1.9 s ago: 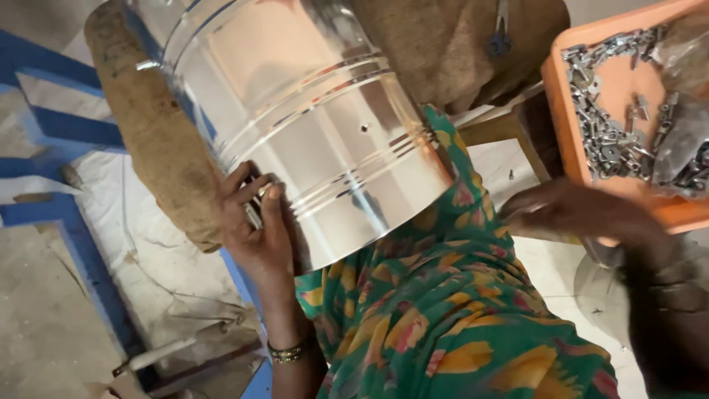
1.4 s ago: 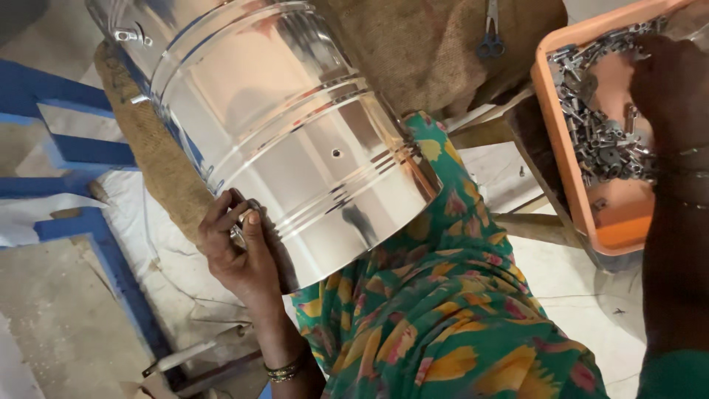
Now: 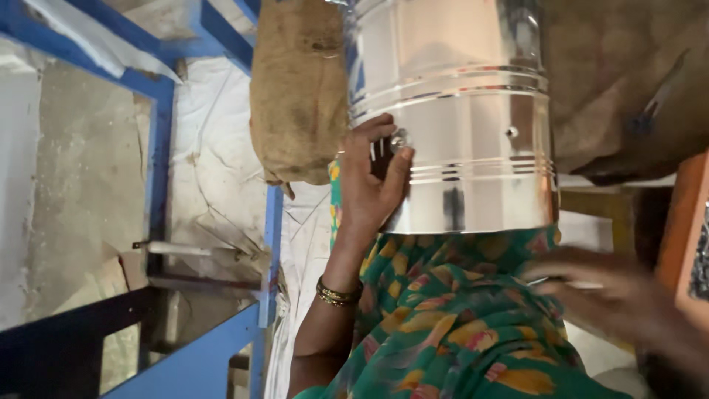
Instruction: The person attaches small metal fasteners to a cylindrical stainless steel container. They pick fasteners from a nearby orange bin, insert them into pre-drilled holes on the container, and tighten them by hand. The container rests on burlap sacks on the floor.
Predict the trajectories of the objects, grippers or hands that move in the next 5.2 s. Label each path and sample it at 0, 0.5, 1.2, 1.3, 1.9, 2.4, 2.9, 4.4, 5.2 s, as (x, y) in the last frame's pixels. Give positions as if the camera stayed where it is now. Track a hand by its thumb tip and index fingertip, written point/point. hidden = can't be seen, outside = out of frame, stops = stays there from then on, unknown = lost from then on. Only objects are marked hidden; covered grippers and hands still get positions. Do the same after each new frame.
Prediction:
stainless steel cylindrical container: (449, 89) (418, 64) (417, 61) (418, 62) (419, 62) (420, 67) (426, 67) stops
right hand: (543, 292)/(527, 278) (481, 176)/(475, 160) (464, 188)/(469, 164) (464, 188)/(469, 164) (466, 191)/(472, 165) (477, 187)/(474, 164) (466, 186)/(472, 164) (469, 192)/(474, 165) (465, 192)/(470, 167)

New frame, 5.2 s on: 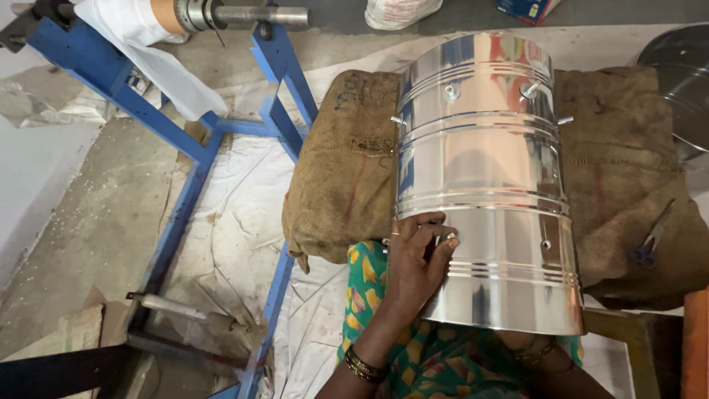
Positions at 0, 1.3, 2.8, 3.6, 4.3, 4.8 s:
stainless steel cylindrical container: (482, 183) (479, 180) (478, 184) (491, 175) (502, 206) (512, 206)
steel bolt with washer: (451, 235) (449, 234) (448, 236) (450, 230) (442, 237) (452, 200)
left hand: (454, 241)/(450, 232) (452, 240)/(448, 230) (450, 241)/(446, 231) (453, 236)/(450, 225) (441, 239)/(441, 231) (453, 200)/(452, 193)
right hand: (487, 293)/(494, 270) (485, 289)/(493, 267) (486, 291)/(491, 269) (483, 285)/(481, 267) (586, 335)/(606, 267) (602, 289)/(613, 244)

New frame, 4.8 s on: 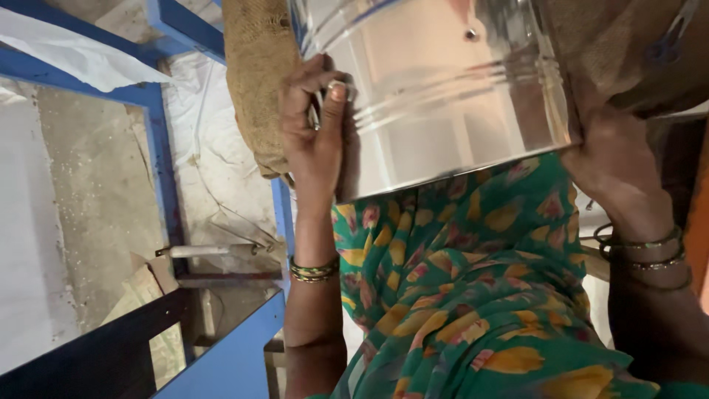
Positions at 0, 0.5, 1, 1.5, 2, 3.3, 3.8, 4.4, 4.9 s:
stainless steel cylindrical container: (427, 61) (378, 57) (430, 44) (435, 46) (402, 59) (391, 43) (395, 51) (397, 70) (408, 75)
steel bolt with washer: (338, 88) (282, 116) (342, 123) (338, 130) (317, 156) stops
flat metal washer: hidden hidden hidden hidden hidden outside outside outside (418, 172)
left hand: (338, 88)/(337, 77) (278, 112)/(281, 107) (334, 130)/(333, 120) (333, 133)/(334, 125) (355, 162)/(335, 130) (407, 162)/(391, 143) (408, 162)/(392, 145) (412, 169)/(403, 151) (418, 185)/(408, 172)
right hand: (562, 127)/(573, 61) (489, 88)/(481, 24) (542, 152)/(539, 83) (538, 174)/(540, 104) (513, 174)/(534, 124) outside outside outside (448, 165)/(436, 160)

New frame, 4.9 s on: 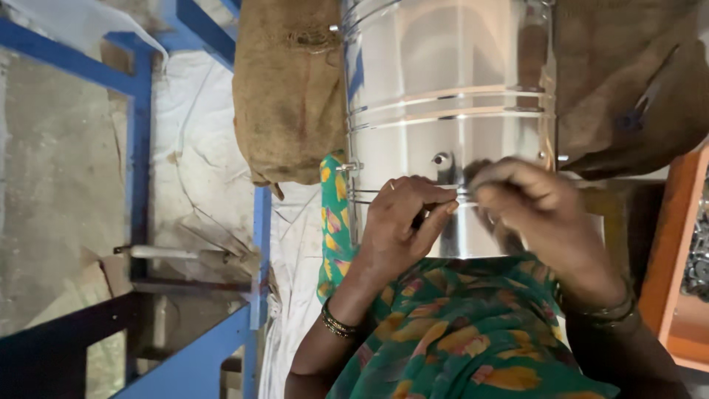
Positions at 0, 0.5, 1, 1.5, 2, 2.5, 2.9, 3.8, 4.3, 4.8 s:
stainless steel cylindrical container: (452, 105) (452, 105) (452, 105) (452, 105) (452, 105) (452, 105) (452, 105) (452, 105) (418, 78) (439, 75)
steel bolt: (470, 194) (481, 174) (470, 182) (455, 208) (459, 174) (438, 162) (427, 164) (441, 159) (439, 167) (437, 165)
flat metal washer: (461, 195) (442, 180) (451, 191) (446, 208) (467, 173) (436, 164) (425, 164) (439, 159) stops
left hand: (457, 208)/(451, 194) (434, 189)/(435, 169) (438, 192)/(442, 176) (437, 199)/(446, 192) (415, 186)/(422, 171) (410, 186)/(412, 175) (408, 184)/(409, 175) (424, 187)/(418, 169) (436, 171)/(438, 156) (433, 171)/(435, 153)
right hand: (488, 193)/(476, 187) (498, 174)/(536, 136) (477, 183)/(525, 126) (466, 209)/(455, 189) (481, 165)/(509, 125) (454, 153)/(464, 116) (451, 161)/(456, 122) (517, 116)/(531, 87) (492, 146)/(486, 133) outside

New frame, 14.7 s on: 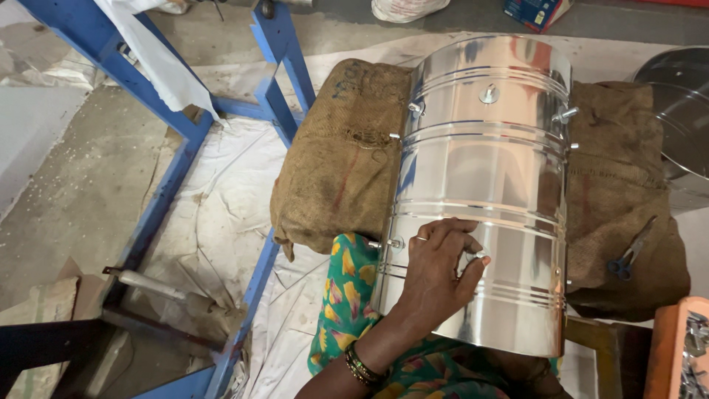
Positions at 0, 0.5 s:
stainless steel cylindrical container: (485, 194) (497, 186)

